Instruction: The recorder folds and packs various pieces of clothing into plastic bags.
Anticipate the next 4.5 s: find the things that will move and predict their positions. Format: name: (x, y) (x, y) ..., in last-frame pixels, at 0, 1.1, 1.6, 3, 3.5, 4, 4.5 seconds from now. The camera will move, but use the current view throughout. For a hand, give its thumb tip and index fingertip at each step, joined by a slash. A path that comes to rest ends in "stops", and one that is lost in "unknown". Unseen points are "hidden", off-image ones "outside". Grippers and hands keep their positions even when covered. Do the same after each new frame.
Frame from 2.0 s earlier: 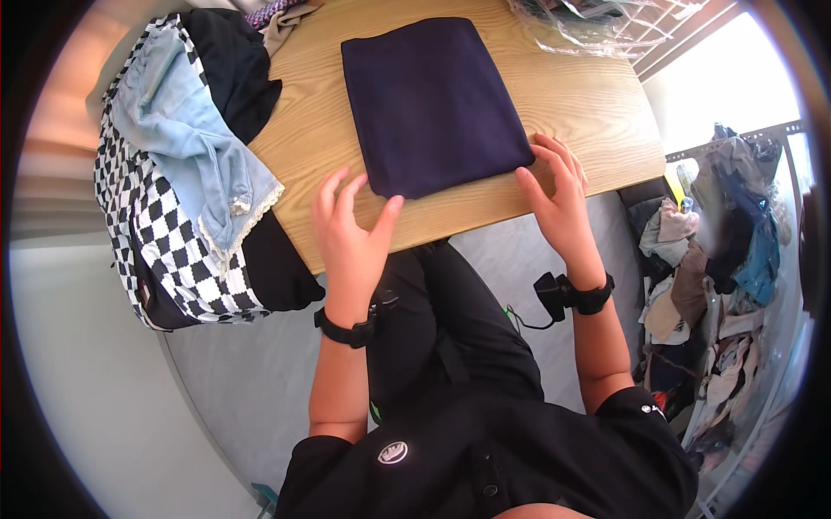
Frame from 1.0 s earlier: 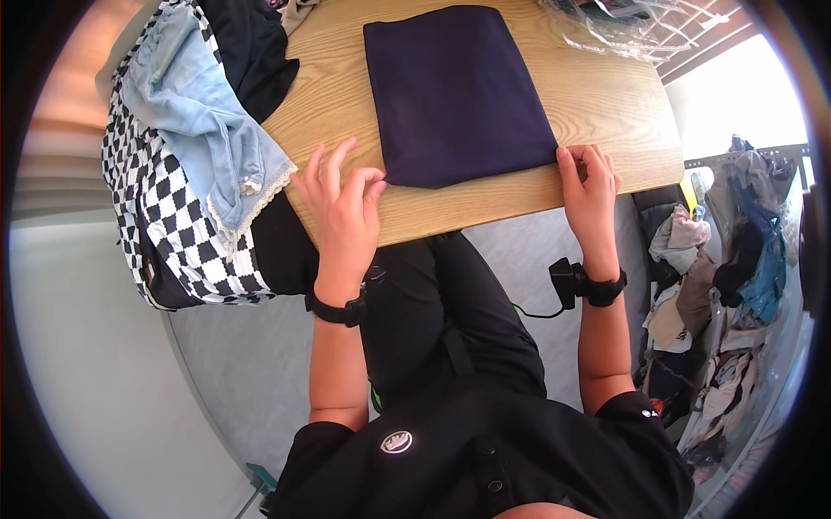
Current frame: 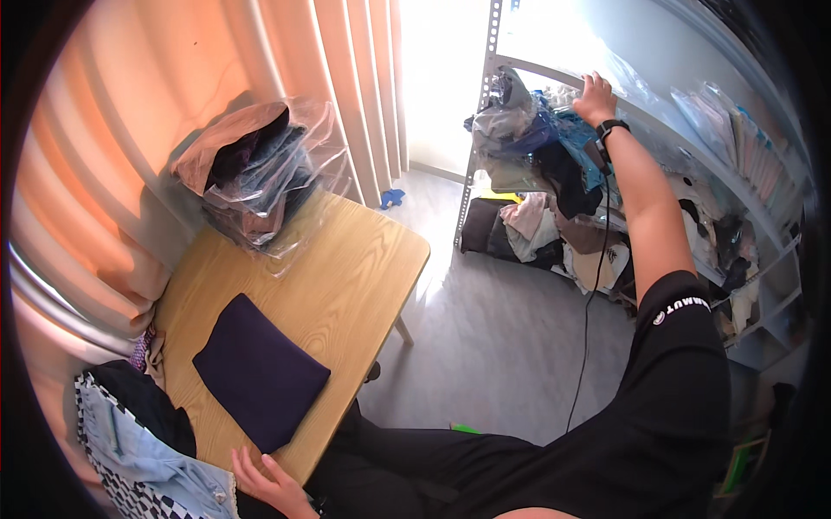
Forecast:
folded navy garment with striped cuff: (260, 371) (260, 371) (260, 371) (334, 452) (370, 463) (336, 438) (337, 437)
clear plastic bag: hidden (354, 333) (214, 417) (195, 465) (243, 416) (245, 415) (258, 413)
left hand: (267, 454)/(248, 449) (331, 496)/(294, 439) (245, 472)/(229, 466) (206, 502)/(180, 473) (275, 476)/(265, 465) (262, 477)/(257, 466) (389, 483)/(368, 464)
right hand: (583, 95)/(590, 74) (401, 459)/(390, 461) (340, 401)/(302, 389) (382, 440)/(344, 413) (405, 423)/(377, 438) (353, 399)/(337, 414) (378, 368)/(340, 399)

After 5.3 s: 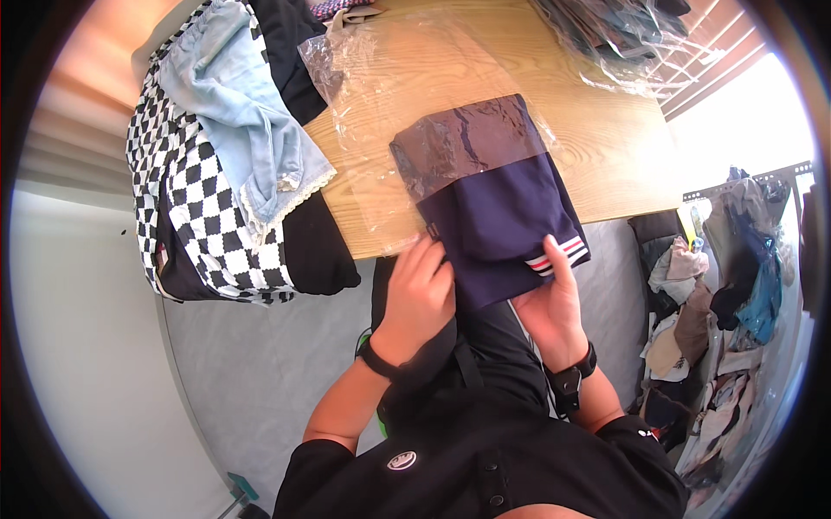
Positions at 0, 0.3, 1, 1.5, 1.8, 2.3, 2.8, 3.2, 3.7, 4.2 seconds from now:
folded navy garment with striped cuff: (491, 201) (543, 225) (637, 210) (514, 215) (507, 214) (522, 215) (532, 221) (548, 258) (522, 286) (509, 300)
clear plastic bag: (428, 130) (430, 113) (435, 105) (423, 115) (423, 115) (423, 115) (423, 115) (439, 124) (443, 126) (444, 129)
left hand: (445, 278)/(457, 256) (431, 254)/(439, 238) (439, 243)/(439, 220) (427, 188)/(498, 176) (431, 197)/(495, 184) (468, 215)/(497, 218) (515, 270)/(525, 249) (408, 231)/(429, 200) (415, 215)/(429, 186) (407, 200)/(413, 178)
right hand: (558, 239)/(532, 223) (590, 267)/(598, 233) (693, 264)/(724, 222) (533, 298)/(513, 254) (501, 377)/(493, 341) (579, 271)/(564, 259) (569, 270)/(544, 252) (601, 308)/(574, 292) (590, 328)/(557, 309) (581, 336)/(545, 317)

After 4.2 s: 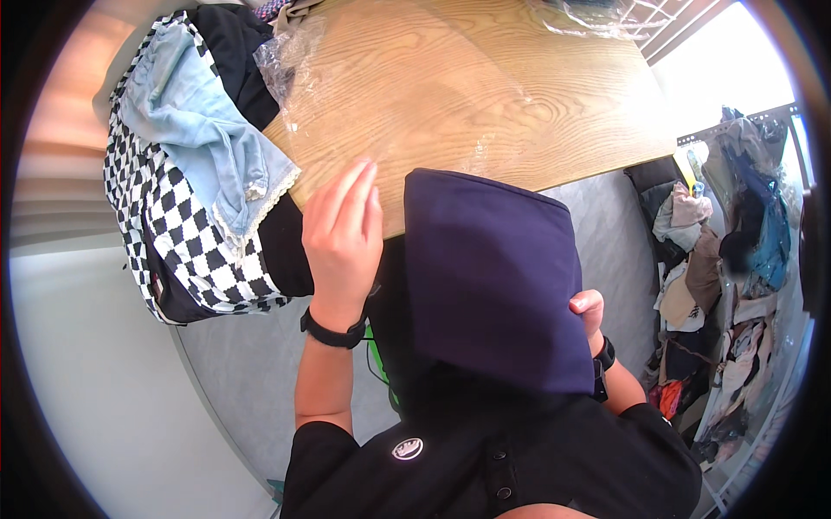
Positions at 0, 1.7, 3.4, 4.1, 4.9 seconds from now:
folded navy garment with striped cuff: (496, 278) (422, 10) outside outside outside
clear plastic bag: (396, 106) (421, 41) outside outside outside
light blue jeans with lace cuffs: (201, 132) (201, 132) (201, 132) (196, 126) (174, 140)
left hand: (371, 188)/(372, 164) (435, 273)/(447, 260) (438, 180)/(439, 173) (304, 199)/(272, 177) (207, 224)/(214, 217)
right hand: (582, 304)/(539, 289) (456, 19)/(436, 0) unknown

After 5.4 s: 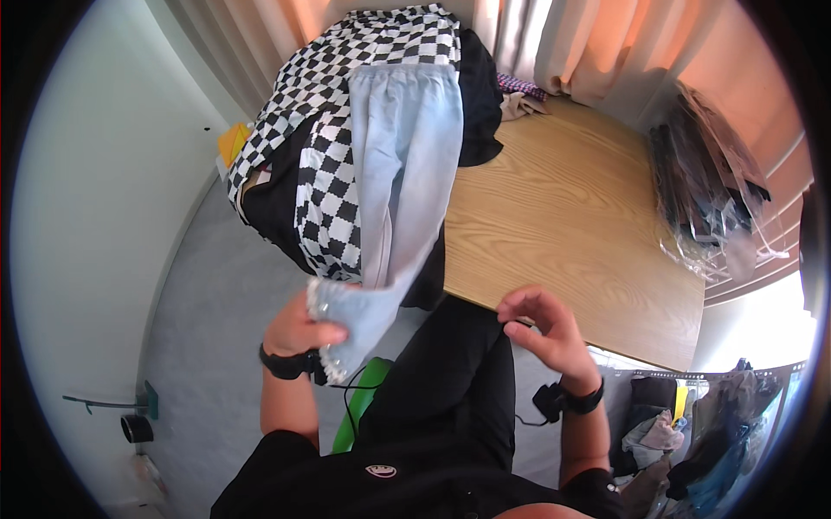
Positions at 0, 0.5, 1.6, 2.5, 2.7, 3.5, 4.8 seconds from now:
light blue jeans with lace cuffs: (400, 195) (369, 242) (567, 263) (562, 255) (559, 255) (567, 257) (598, 264)
left hand: (345, 334)/(361, 310) (298, 438)/(290, 421) (415, 179)/(405, 179) (404, 162)/(403, 161) (419, 141)/(388, 143) (418, 148)/(421, 116) (358, 153)/(357, 153)
right hand: (514, 321)/(517, 297) (386, 161)/(396, 116) (653, 255)/(658, 264) (665, 254)/(660, 254) (665, 254)/(660, 254) (670, 269)/(677, 267) (695, 354)/(700, 341)

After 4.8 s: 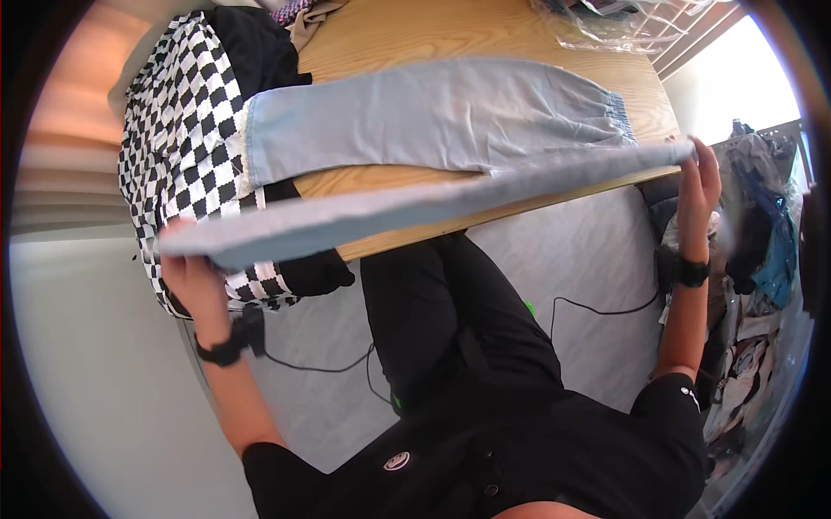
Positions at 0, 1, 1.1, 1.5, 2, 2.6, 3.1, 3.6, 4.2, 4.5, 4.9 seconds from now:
light blue jeans with lace cuffs: (448, 149) (442, 128) (442, 126) (447, 120) (446, 122) (535, 122) (564, 121) (505, 102) (464, 112) (449, 115) (449, 115)
left hand: (186, 225)/(192, 220) (261, 136)/(254, 126) (262, 132)/(255, 122) (261, 122)/(261, 109) (272, 141)/(254, 143) (361, 109)/(341, 106) (349, 68)/(348, 83) (341, 65)/(374, 73) (354, 101)/(355, 76) (335, 106)/(337, 80) (336, 106)/(336, 85)
right hand: (687, 151)/(684, 133) (627, 103)/(624, 89) (628, 103)/(624, 88) (631, 96)/(632, 84) (624, 130)/(643, 136) (728, 132)/(722, 128) (641, 9)/outside (353, 94)/(361, 64) (568, 156)/(588, 125) (755, 236)/(769, 228) unknown

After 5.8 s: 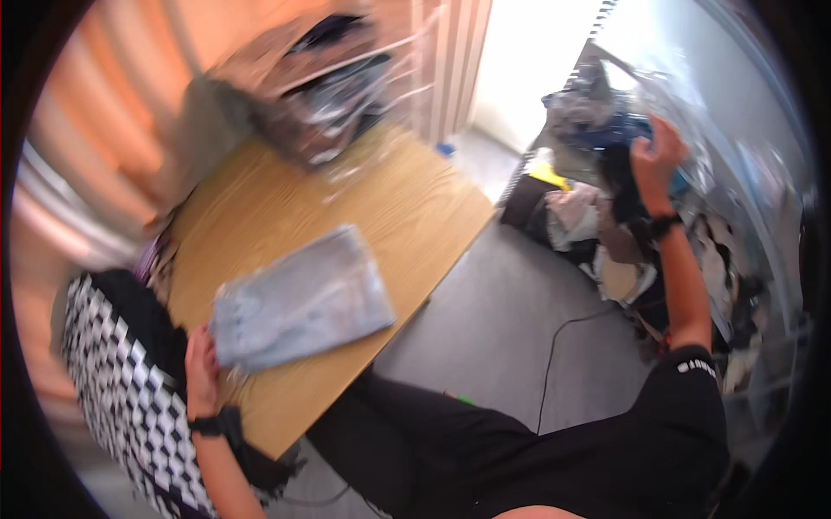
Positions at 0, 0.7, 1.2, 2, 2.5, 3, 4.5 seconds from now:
light blue jeans with lace cuffs: (301, 301) (332, 323) (351, 301) (400, 331) (452, 370) (397, 403) (362, 383)
clear plastic bag: (675, 123) (285, 297) (246, 322) (232, 302) (232, 302) (243, 312) (255, 336)
left hand: (210, 334)/(212, 320) (327, 418)/(284, 396) (344, 424)/(298, 414) (399, 426)/(397, 403) (272, 396)/(259, 378) (236, 366)/(222, 342) (350, 439)/(345, 423)
right hand: (648, 138)/(653, 115) (378, 438)/(369, 445) (314, 392)/(310, 405) (457, 348)/(406, 359) (463, 377)/(396, 371) (359, 366)/(302, 357) (348, 369)/(321, 379)

